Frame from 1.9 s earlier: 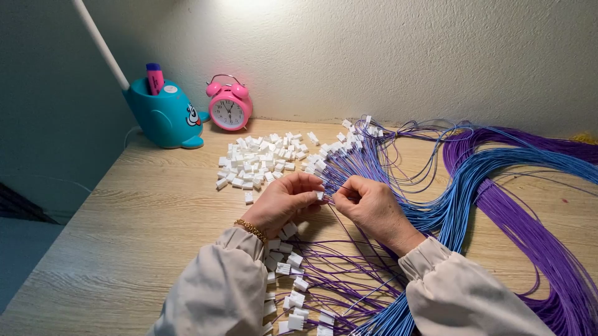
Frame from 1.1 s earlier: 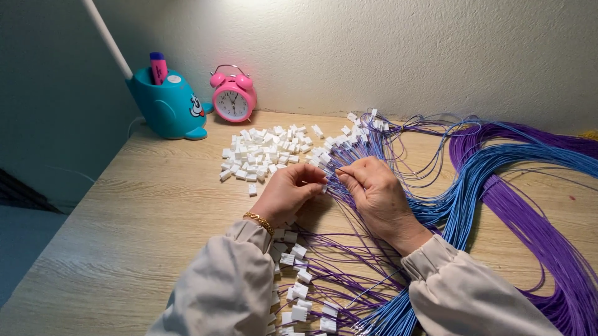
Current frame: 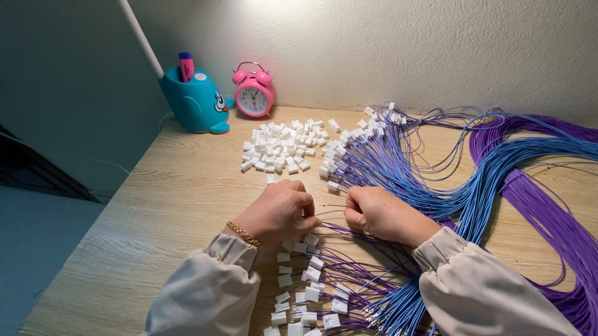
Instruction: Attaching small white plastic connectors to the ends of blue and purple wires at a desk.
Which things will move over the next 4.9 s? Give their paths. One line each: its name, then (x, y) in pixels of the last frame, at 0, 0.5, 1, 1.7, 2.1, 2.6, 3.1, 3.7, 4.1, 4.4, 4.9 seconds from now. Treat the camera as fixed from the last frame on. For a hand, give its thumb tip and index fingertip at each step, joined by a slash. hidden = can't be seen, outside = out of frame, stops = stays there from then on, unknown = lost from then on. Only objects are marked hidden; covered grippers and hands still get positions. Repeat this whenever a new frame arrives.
small white plastic connector: hidden (307, 186) (309, 188) (315, 172) (317, 175) (319, 175) (326, 176) (331, 180) (328, 177) (326, 176) (323, 175)
left hand: (316, 220)/(308, 220) (299, 188)/(297, 173) (311, 194)/(313, 187) (309, 171)/(315, 158) (313, 165)/(321, 172) (317, 162)/(321, 177) (326, 164)/(323, 179) (332, 165)/(330, 181) (328, 167)/(325, 176) (322, 169)/(318, 160) (319, 189)/(323, 184)
right hand: (343, 218)/(355, 221) (355, 203)/(350, 203) (355, 201)/(349, 202) (347, 181)/(344, 180) (345, 183)/(344, 183) (348, 182)/(348, 184) (346, 183)/(346, 186) (343, 184)/(346, 188) (342, 178)/(341, 170) (340, 204)/(334, 201) (386, 272)/(386, 272)

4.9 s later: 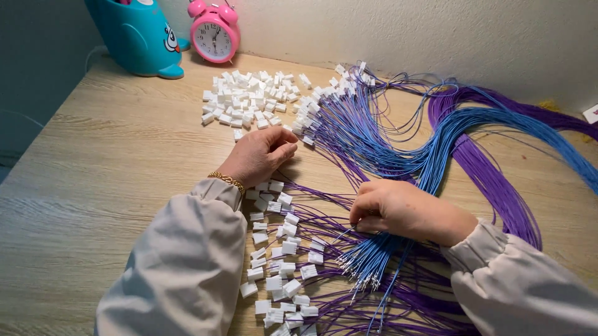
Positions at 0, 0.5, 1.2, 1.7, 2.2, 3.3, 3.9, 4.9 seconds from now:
small white plastic connector: hidden hidden (268, 174) (272, 172) (270, 176) (287, 169) (286, 169) (295, 144)
left hand: (292, 146)/(296, 141) (268, 169)/(281, 168) (271, 169)/(270, 165) (287, 191)/(284, 179) (269, 192)/(277, 186) (290, 164)/(296, 166) (289, 180)/(289, 171) (292, 138)/(301, 142)
right hand: (358, 226)/(358, 226) (347, 151)/(336, 149) (325, 133)/(324, 140) (327, 134)/(324, 139) (327, 135)/(325, 141) (327, 136)/(325, 141) (326, 137)/(324, 141) (317, 150)/(317, 153)

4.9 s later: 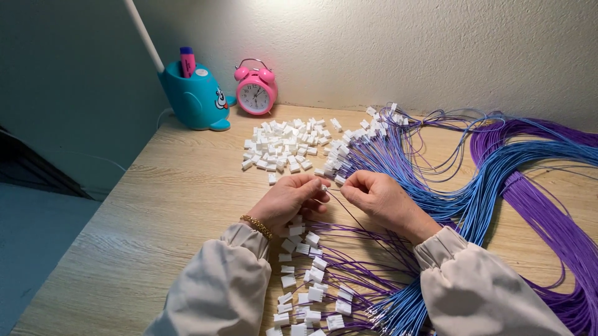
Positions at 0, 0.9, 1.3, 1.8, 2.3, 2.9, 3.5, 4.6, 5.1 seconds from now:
right hand: (345, 193)/(345, 196) (348, 193)/(347, 196) (334, 243)/(335, 225) (343, 193)/(341, 199) (341, 193)/(345, 197) (342, 192)/(347, 196) (343, 193)/(347, 196) (342, 190)/(345, 194) (329, 230)/(333, 220)

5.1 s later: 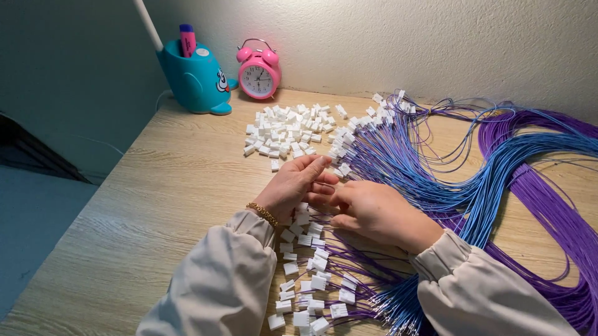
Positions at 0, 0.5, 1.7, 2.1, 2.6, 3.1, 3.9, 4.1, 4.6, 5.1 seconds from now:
small white plastic connector: hidden hidden (340, 172) hidden hidden hidden (339, 173) (340, 172) (332, 174) (326, 173)
thin blue wire: hidden hidden hidden hidden (401, 282) (428, 250) (350, 176) stops
left hand: (327, 156)/(333, 161) (318, 151)/(329, 158) (335, 178)/(335, 170) (328, 175)/(331, 165) (326, 180)/(335, 167) (329, 181)/(341, 167) (333, 173)/(334, 168) (334, 174)/(336, 169) (330, 169)/(336, 166) (325, 155)/(330, 173)
right hand: (333, 218)/(337, 209) (340, 207)/(353, 209) (348, 188)/(345, 187) (354, 197)/(349, 191) (399, 283)/(407, 282) (436, 251)/(427, 249) (350, 179)/(351, 178) (350, 176)/(349, 174) (354, 173)/(353, 178) (352, 179)/(356, 184)

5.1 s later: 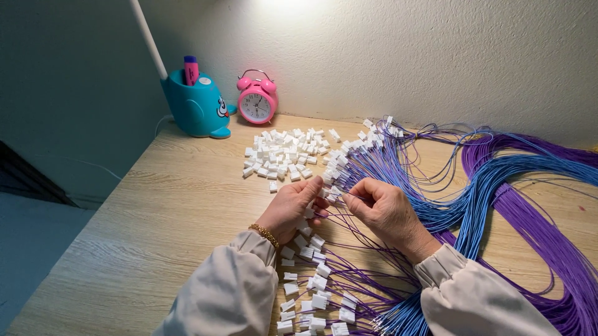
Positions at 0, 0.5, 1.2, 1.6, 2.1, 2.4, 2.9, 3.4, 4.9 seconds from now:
small white plastic connector: (323, 192) (324, 192) (327, 192) (330, 194) (334, 193) (335, 196) hidden hidden hidden
left hand: (322, 176)/(327, 193) (322, 174)/(326, 195) (327, 174)/(326, 195) (329, 177)/(328, 196) (331, 179)/(329, 197) (332, 180)/(331, 199) (323, 204)/(326, 179) (324, 189)/(331, 183) (333, 188)/(338, 182)
right hand: (348, 198)/(352, 202) (348, 203)/(352, 205) (345, 199)/(350, 205) (343, 196)/(345, 204) (340, 198)/(343, 202) (341, 198)/(343, 203) (365, 176)/(358, 170) (342, 196)/(348, 196) (368, 172)/(365, 184)

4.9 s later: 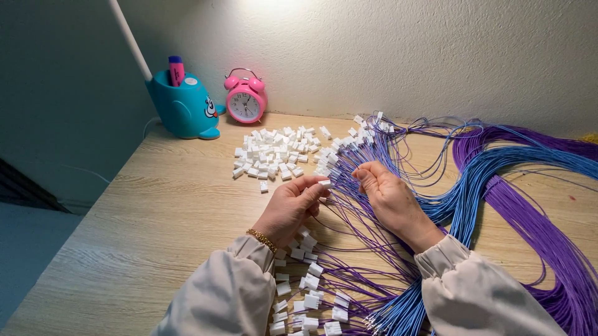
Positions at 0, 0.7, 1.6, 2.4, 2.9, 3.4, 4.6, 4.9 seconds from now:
small white plastic connector: (324, 183) (323, 187) (327, 189) (330, 191) (329, 193) (327, 195) (328, 189) (327, 189)
thin blue wire: hidden hidden hidden hidden hidden (398, 300) (337, 190) (340, 185)
right hand: (359, 168)/(356, 180) (344, 188)/(346, 193) (347, 190)/(351, 196) (341, 190)/(343, 195) (375, 227)/(369, 226) (394, 307)/(405, 300) (338, 190)/(338, 189) (340, 184)/(340, 182)

